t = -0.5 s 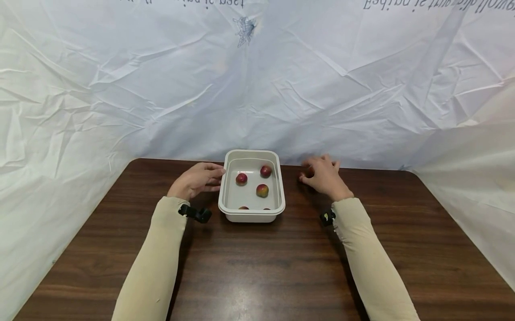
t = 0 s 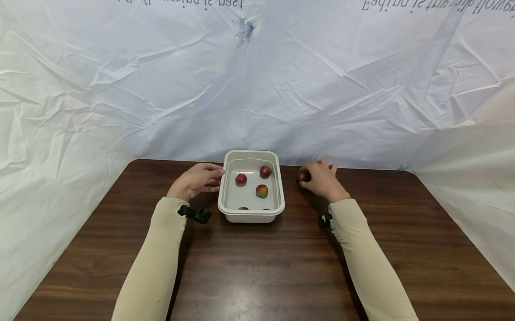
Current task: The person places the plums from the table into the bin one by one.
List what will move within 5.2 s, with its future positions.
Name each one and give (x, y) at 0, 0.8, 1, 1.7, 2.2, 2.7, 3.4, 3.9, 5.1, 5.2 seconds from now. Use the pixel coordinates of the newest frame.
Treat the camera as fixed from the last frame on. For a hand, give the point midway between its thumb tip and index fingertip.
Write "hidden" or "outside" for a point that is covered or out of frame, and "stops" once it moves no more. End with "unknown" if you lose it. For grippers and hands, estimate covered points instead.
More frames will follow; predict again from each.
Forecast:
red plum: (303, 177) (302, 175) (302, 174) (300, 172) (298, 169) (296, 167) (292, 166) (288, 167) (276, 172) (276, 172)
right hand: (302, 177) (300, 177) (299, 177) (297, 173) (296, 171) (293, 171) (289, 169) (284, 171) (272, 173) (272, 174)

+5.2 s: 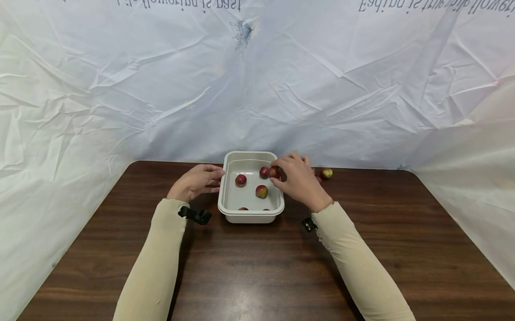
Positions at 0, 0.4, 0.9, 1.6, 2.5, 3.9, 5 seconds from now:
red plum: (274, 172) (271, 175) (269, 176) (237, 173) stops
right hand: (271, 174) (268, 177) (268, 177) (268, 178) (279, 169) (309, 162) (315, 176)

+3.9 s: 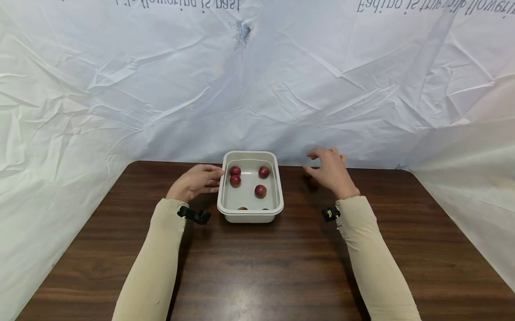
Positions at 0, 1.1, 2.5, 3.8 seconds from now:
dark red plum: (313, 182) (313, 182) (310, 179) (309, 168)
right hand: (308, 162) (314, 176) (307, 179) (307, 171)

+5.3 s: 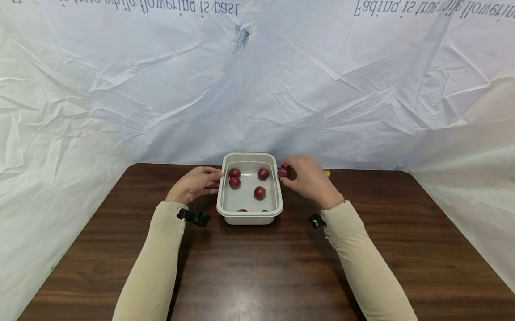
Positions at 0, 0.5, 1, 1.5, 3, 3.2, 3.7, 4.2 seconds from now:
dark red plum: (284, 171) (277, 174) (271, 179) (267, 185) (265, 205) stops
right hand: (283, 175) (276, 177) (270, 181) (265, 188) (274, 178) (280, 173) (295, 167) (305, 166)

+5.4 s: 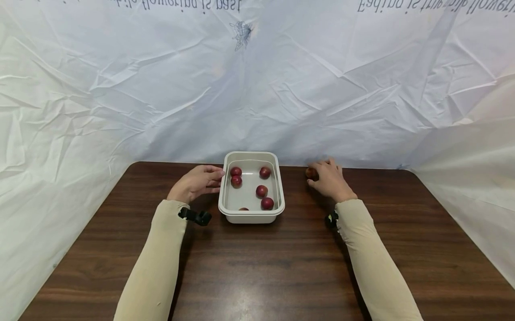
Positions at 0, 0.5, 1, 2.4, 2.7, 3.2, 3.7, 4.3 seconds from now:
orange-red and yellow plum: (311, 173) (310, 176) (309, 174) (297, 167) (292, 165) (285, 168) (277, 173) (268, 183)
right hand: (311, 173) (310, 178) (309, 176) (296, 170) (290, 170) (284, 171) (274, 175) (267, 185)

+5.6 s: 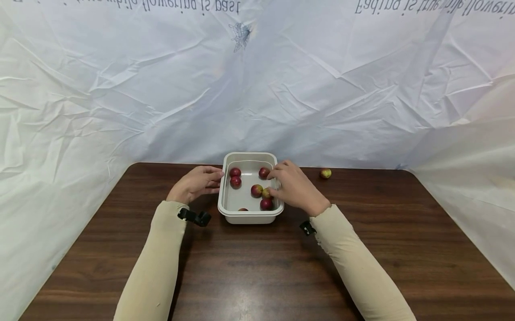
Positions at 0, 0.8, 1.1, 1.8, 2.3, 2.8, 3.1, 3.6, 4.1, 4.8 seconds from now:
right hand: (269, 186) (285, 169) (290, 166) (301, 163) (308, 163) (315, 165) (319, 166) (323, 169) (324, 172) (324, 175)

